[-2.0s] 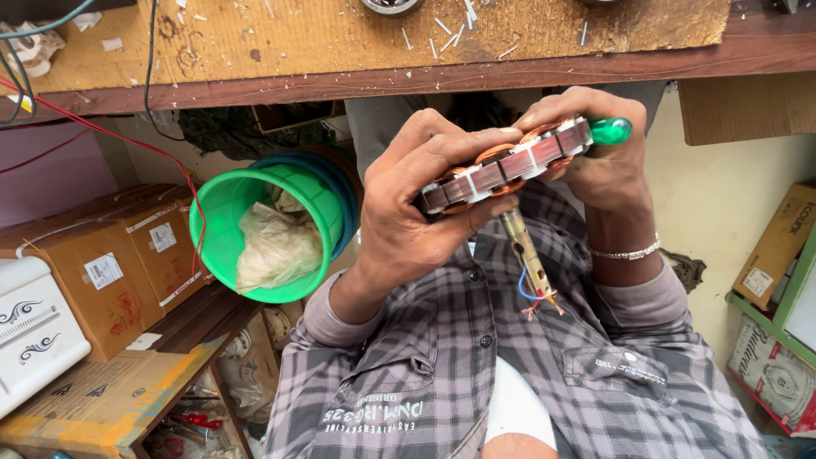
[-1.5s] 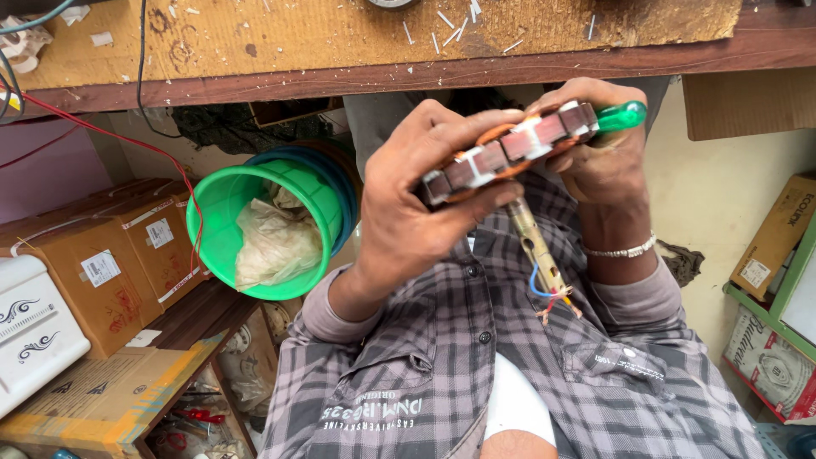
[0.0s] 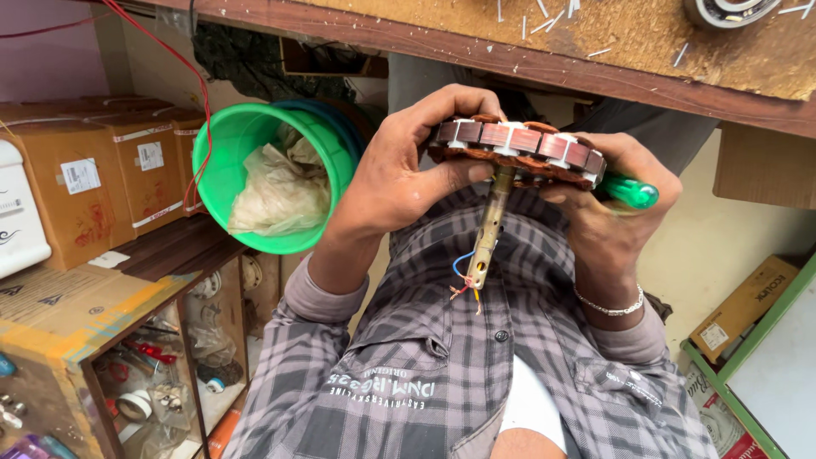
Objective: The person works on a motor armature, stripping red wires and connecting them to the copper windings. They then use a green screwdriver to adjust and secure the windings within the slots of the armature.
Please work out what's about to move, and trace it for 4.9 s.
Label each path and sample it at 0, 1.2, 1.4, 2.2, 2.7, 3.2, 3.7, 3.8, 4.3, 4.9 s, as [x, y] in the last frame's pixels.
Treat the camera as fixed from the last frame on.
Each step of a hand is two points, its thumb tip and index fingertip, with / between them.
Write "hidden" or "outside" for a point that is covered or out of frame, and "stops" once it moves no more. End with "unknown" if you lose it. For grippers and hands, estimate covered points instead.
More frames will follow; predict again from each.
copper-wound motor armature: [516, 153] [567, 140] [571, 145] [594, 186] [525, 206] [519, 189] [549, 149] [547, 149] [548, 160] [549, 197]
green-handled screwdriver: [627, 191] [690, 136] [694, 139] [721, 161] [659, 238] [599, 311] [655, 223] [653, 212] [660, 227] [644, 273]
left hand: [491, 177]/[492, 124] [559, 177]/[549, 111] [568, 192]/[556, 121] [587, 208]/[583, 161] [529, 219]/[514, 154] [498, 259]/[456, 198] [533, 216]/[518, 191] [543, 217]/[528, 190] [533, 230]/[501, 186] [503, 238]/[494, 188]
right hand: [544, 185]/[571, 147] [642, 163]/[618, 107] [643, 173]/[626, 119] [662, 168]/[644, 139] [584, 227]/[595, 175] [561, 268]/[568, 250] [591, 190]/[618, 170] [588, 179]/[616, 161] [590, 184]/[622, 164] [577, 229]/[610, 192]

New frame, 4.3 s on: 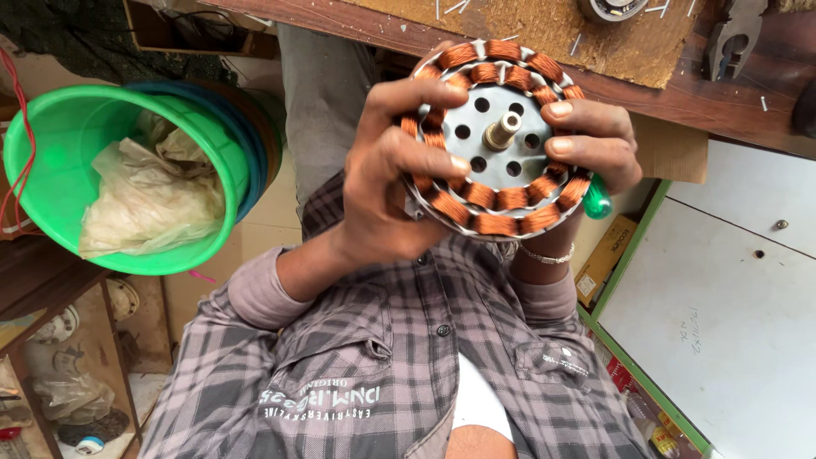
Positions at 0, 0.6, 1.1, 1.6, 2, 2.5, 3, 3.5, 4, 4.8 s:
copper-wound motor armature: [495, 138] [504, 174] [476, 181] [429, 172] [437, 176] [436, 187] [464, 197] [430, 195] [429, 204] [519, 35]
green-handled screwdriver: [595, 199] [593, 243] [545, 268] [528, 223] [521, 238] [515, 250] [542, 240] [523, 248] [511, 260] hidden
left hand: [486, 211]/[455, 165] [455, 222]/[447, 168] [404, 205]/[437, 141] [381, 167]/[404, 118] [329, 168]/[420, 77] [329, 173]/[422, 80] [392, 215]/[450, 118] [332, 167]/[426, 88] [354, 150]/[447, 76] [456, 114]/[472, 81]
right hand: [531, 162]/[557, 141] [529, 205]/[557, 167] [494, 218]/[519, 191] [479, 166]/[489, 142] [467, 184]/[484, 164] [469, 200]/[483, 178] [498, 213]/[514, 186] [484, 207]/[486, 184] [463, 207]/[474, 182] [591, 67]/[562, 95]

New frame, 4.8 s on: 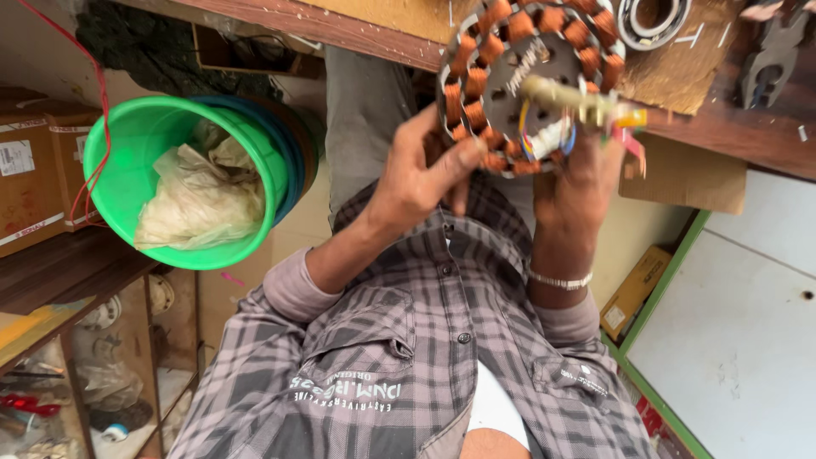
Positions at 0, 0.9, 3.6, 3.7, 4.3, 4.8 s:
copper-wound motor armature: [530, 82] [595, 110] outside stops
green-handled screwdriver: hidden [740, 166] outside stops
red twin wire lead: [105, 102] [105, 102] hidden [234, 283] [410, 197] [490, 255]
left hand: [470, 146]/[486, 119] [521, 49]/outside unknown
right hand: [592, 112]/[568, 135] [685, 71]/[688, 66] [277, 231]/[247, 208] [247, 243]/[209, 213] outside outside

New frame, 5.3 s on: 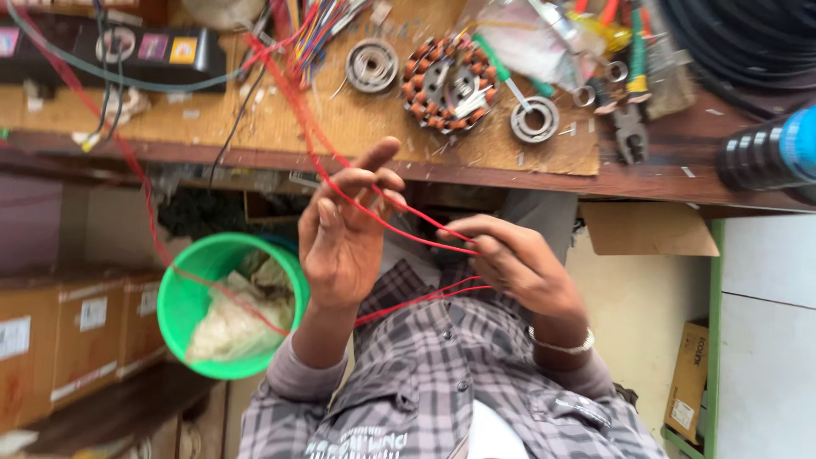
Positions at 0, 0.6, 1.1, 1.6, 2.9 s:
red twin wire lead: [446, 289] [439, 278] [482, 265] [469, 225] [438, 263]
left hand: [319, 207]/[367, 172] [423, 220]/[438, 225] [422, 184]/[438, 184] [375, 128]/[376, 108] [394, 118]/[392, 104]
right hand: [478, 239]/[448, 234] [459, 235]/[456, 218] [545, 147]/[543, 138] [638, 115]/[661, 81] [525, 98]/[516, 86]

